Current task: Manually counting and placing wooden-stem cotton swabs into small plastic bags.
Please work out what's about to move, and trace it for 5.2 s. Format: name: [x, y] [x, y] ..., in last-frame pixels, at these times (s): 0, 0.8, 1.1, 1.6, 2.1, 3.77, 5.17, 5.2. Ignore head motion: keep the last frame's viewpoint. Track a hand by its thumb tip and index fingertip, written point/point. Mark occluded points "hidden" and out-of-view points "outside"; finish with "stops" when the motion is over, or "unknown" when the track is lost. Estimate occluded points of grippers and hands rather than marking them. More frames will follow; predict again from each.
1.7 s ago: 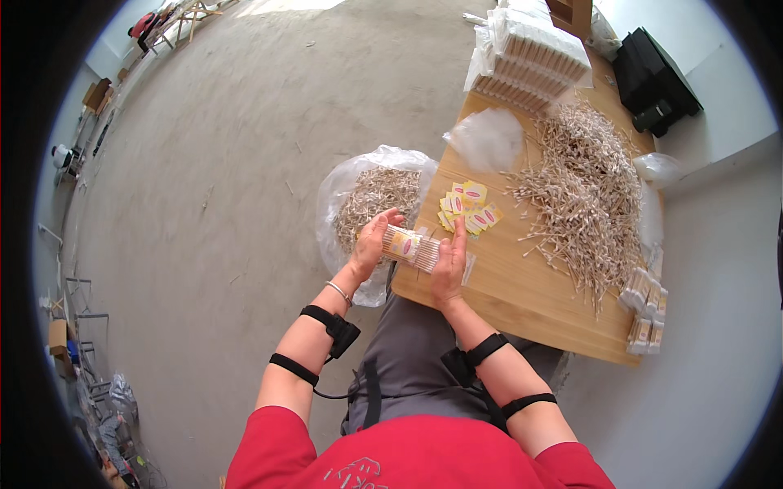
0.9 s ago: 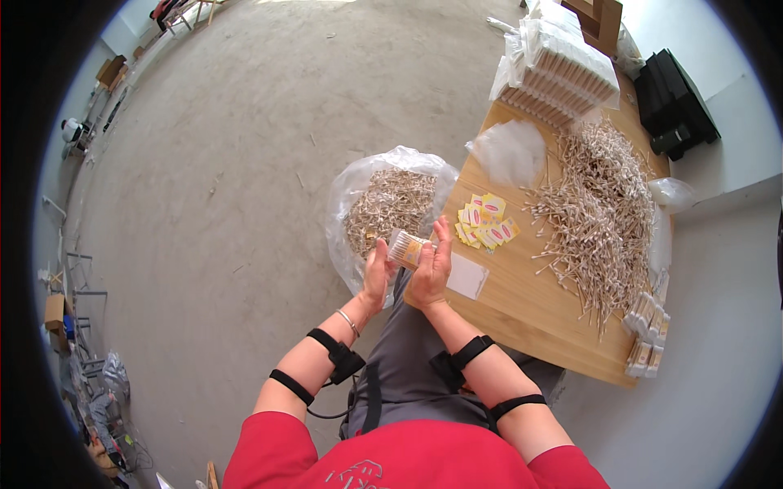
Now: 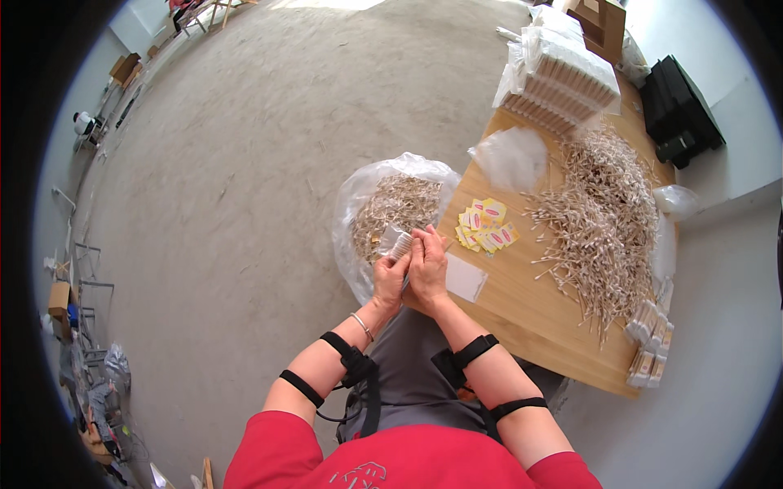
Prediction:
small plastic bag of cotton swabs with yellow label: [398, 244] [402, 248] [406, 248] [406, 249] [413, 242] hidden [507, 333] [508, 332]
left hand: [411, 253]/[414, 247] [417, 257]/[421, 253] [414, 254]/[415, 251] [419, 267]/[418, 258] [414, 235]/[419, 234] [494, 371]/[499, 366] [512, 355]/[519, 344] [513, 349]/[519, 337]
right hand: [416, 239]/[413, 234] [415, 235]/[416, 237] [419, 234]/[420, 237] [418, 234]/[420, 239] [421, 238]/[421, 233] [493, 341]/[503, 336] [520, 340]/[520, 336] [521, 338]/[521, 335]

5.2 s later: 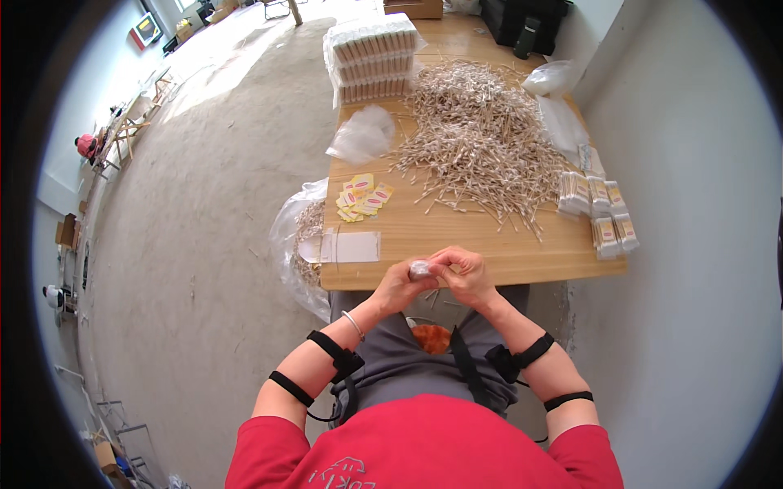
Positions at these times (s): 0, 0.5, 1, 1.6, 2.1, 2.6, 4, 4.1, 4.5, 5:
left hand: [436, 283]/[438, 271] [426, 260]/[426, 262] [431, 271]/[429, 256] [429, 265]/[430, 255] [428, 270]/[428, 257] [426, 273]/[426, 262] [425, 264]/[425, 255] [423, 264]/[424, 256] [425, 259]/[424, 261] [422, 259]/[422, 262]

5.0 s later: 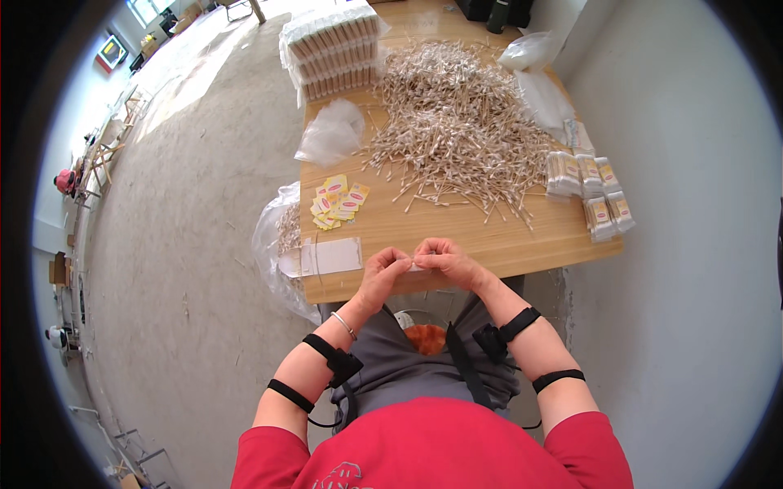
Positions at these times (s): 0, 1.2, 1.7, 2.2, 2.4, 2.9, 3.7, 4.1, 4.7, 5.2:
left hand: [408, 260]/[408, 264] [412, 260]/[409, 249] [411, 250]/[409, 251] [413, 253]/[411, 251] [409, 257]/[410, 252] [400, 262]/[399, 237] [435, 292]/[440, 272] [423, 281]/[436, 264] [412, 272]/[405, 254] [409, 256]/[411, 254]
right hand: [416, 260]/[416, 260] [426, 261]/[425, 250] [425, 249]/[426, 252] [418, 253]/[419, 252] [427, 256]/[423, 249] [431, 236]/[429, 241] [418, 261]/[411, 267] [425, 254]/[415, 255] [416, 268]/[417, 256] [423, 254]/[419, 253]

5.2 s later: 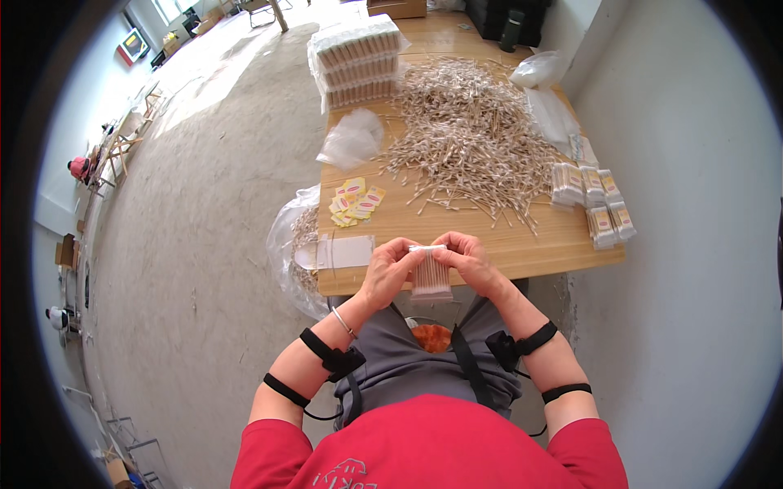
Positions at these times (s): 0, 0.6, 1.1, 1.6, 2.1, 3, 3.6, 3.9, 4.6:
small plastic bag of cotton swabs with yellow label: [429, 273] [433, 269] [432, 254] [419, 250] [411, 261] [414, 266] [568, 235] [573, 228] [605, 235]
left hand: [420, 252]/[422, 251] [430, 263]/[428, 255] [416, 248]/[418, 249] [415, 253]/[414, 240] [414, 260]/[415, 254] [408, 260]/[406, 258] [384, 258]/[382, 256] [383, 261]/[381, 259] [387, 266]/[387, 264]
right hand: [433, 251]/[430, 251] [429, 252]/[429, 251] [430, 253]/[432, 249] [443, 251]/[439, 233] [421, 261]/[416, 253] [420, 259]/[422, 257] [568, 245]/[566, 248] [572, 239]/[568, 243] [608, 249]/[605, 250]

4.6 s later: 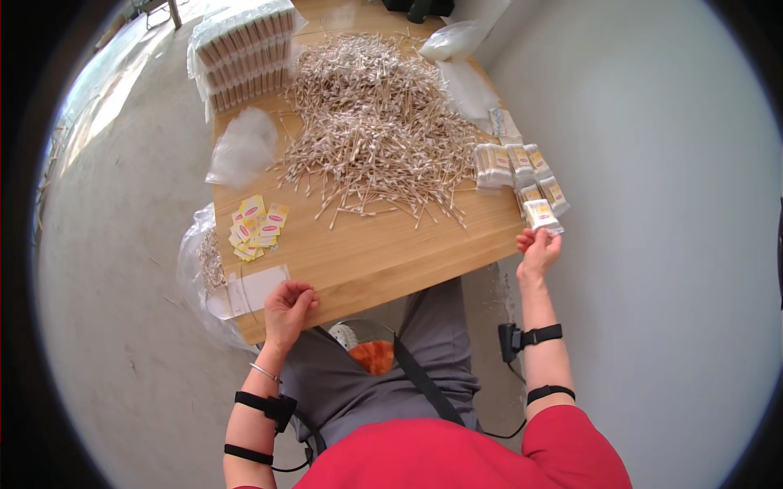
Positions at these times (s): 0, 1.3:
right hand: [543, 228]/[540, 229] [475, 212]/[473, 208]

